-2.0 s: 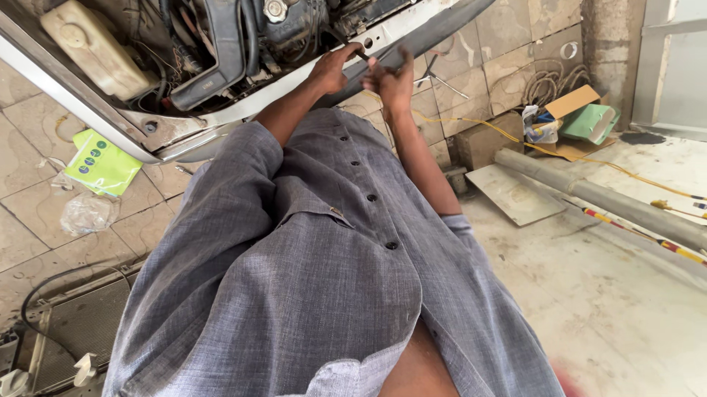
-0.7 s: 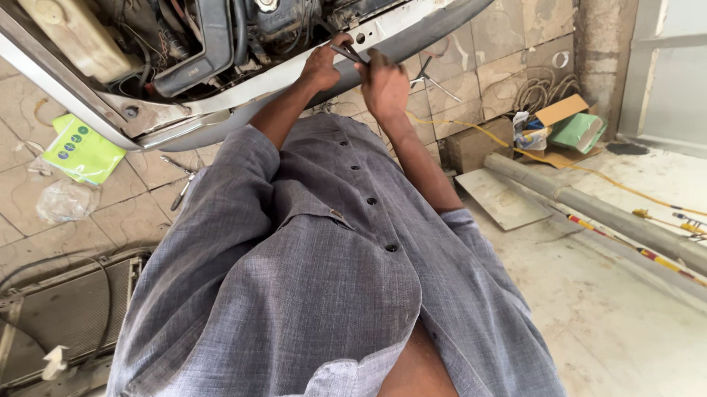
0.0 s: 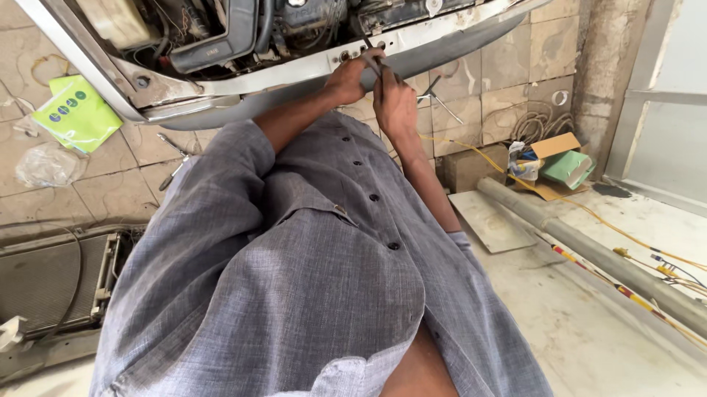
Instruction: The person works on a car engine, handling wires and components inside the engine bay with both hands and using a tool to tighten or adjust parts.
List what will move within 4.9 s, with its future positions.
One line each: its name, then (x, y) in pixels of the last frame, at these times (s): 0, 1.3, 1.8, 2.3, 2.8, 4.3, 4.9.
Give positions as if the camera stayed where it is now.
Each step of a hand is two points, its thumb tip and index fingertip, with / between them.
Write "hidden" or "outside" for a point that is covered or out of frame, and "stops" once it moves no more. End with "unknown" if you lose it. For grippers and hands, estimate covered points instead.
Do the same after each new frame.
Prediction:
dark metal T-handle socket wrench: (368, 49) (338, 33) (340, 30) (333, 20) (317, 67) (295, 75) (299, 71)
left hand: (358, 87)/(381, 55) (333, 62)/(347, 10) (337, 62)/(351, 8) (343, 48)/(341, 0) (317, 93)/(335, 61) (301, 113)/(312, 81) (301, 107)/(315, 72)
right hand: (381, 78)/(384, 74) (355, 58)/(348, 44) (354, 50)/(352, 38) (330, 33)/(339, 20) (325, 88)/(328, 82) (309, 117)/(310, 109) (305, 94)/(311, 90)

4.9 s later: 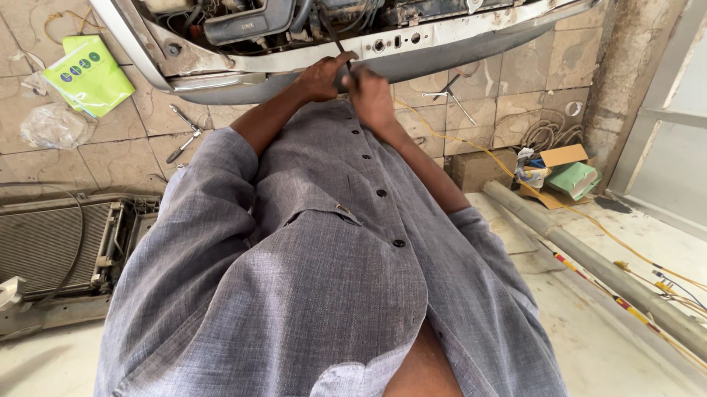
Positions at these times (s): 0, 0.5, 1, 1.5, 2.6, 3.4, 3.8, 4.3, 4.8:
dark metal T-handle socket wrench: (341, 53) (350, 48) (356, 47) (354, 54) (355, 45) stops
left hand: (336, 90)/(354, 55) (331, 79)/(354, 39) (337, 74)/(354, 34) (334, 78)/(353, 43) (336, 73)/(353, 35) (336, 67)/(350, 28) (335, 70)/(351, 32) (331, 69)/(349, 30) (339, 70)/(353, 32)
right hand: (348, 77)/(353, 73) (358, 69)/(379, 47) (371, 70)/(371, 45) (367, 67)/(394, 35) (360, 50)/(388, 24) (365, 57)/(374, 22) (362, 52)/(401, 16) (363, 42)/(394, 22) (349, 56)/(372, 34)

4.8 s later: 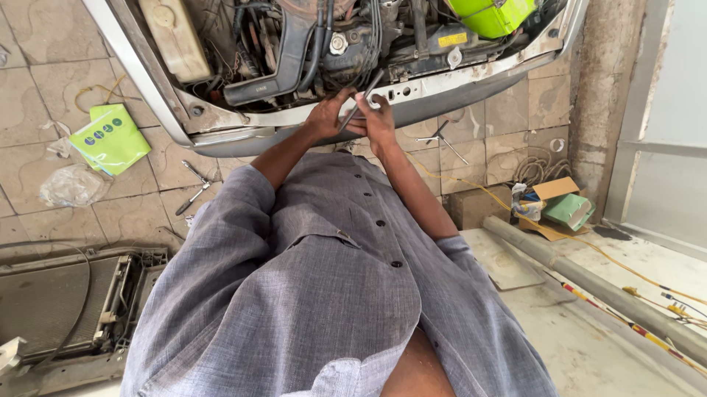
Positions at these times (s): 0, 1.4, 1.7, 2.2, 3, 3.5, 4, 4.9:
dark metal T-handle socket wrench: (356, 98) (349, 106) (363, 101) (388, 126) (413, 142) (427, 163) (473, 178) (549, 8)
left hand: (342, 121)/(353, 90) (340, 131)/(353, 107) (360, 132)/(375, 107) (375, 130)/(367, 117) (398, 140)/(400, 126) (317, 168)/(314, 154) (323, 171)/(319, 159) (390, 151)/(379, 144)
right hand: (352, 110)/(371, 91) (354, 115)/(361, 113) (387, 113)/(391, 112) (446, 122)/(437, 119) (431, 153)/(429, 152) (437, 198)/(437, 201) (467, 203)/(466, 207) (549, 16)/(548, 17)

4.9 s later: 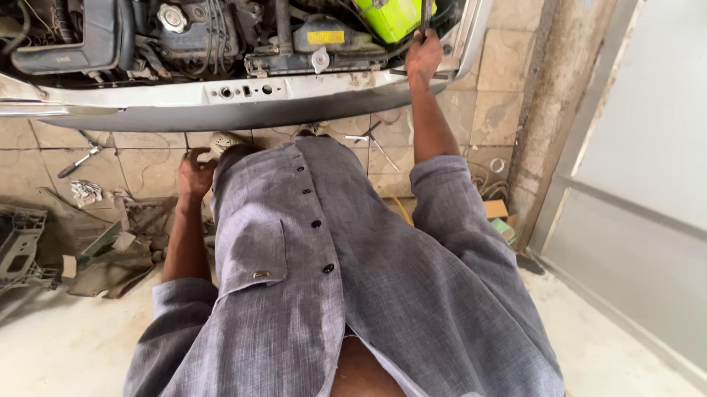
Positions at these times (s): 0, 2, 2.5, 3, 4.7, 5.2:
long white slotted bracket: hidden hidden hidden hidden (280, 125) (237, 166)
left hand: (215, 161)/(206, 151) (212, 178)/(203, 169) (212, 181)/(202, 169) (220, 170)/(212, 160) (233, 91)/(246, 92) unknown

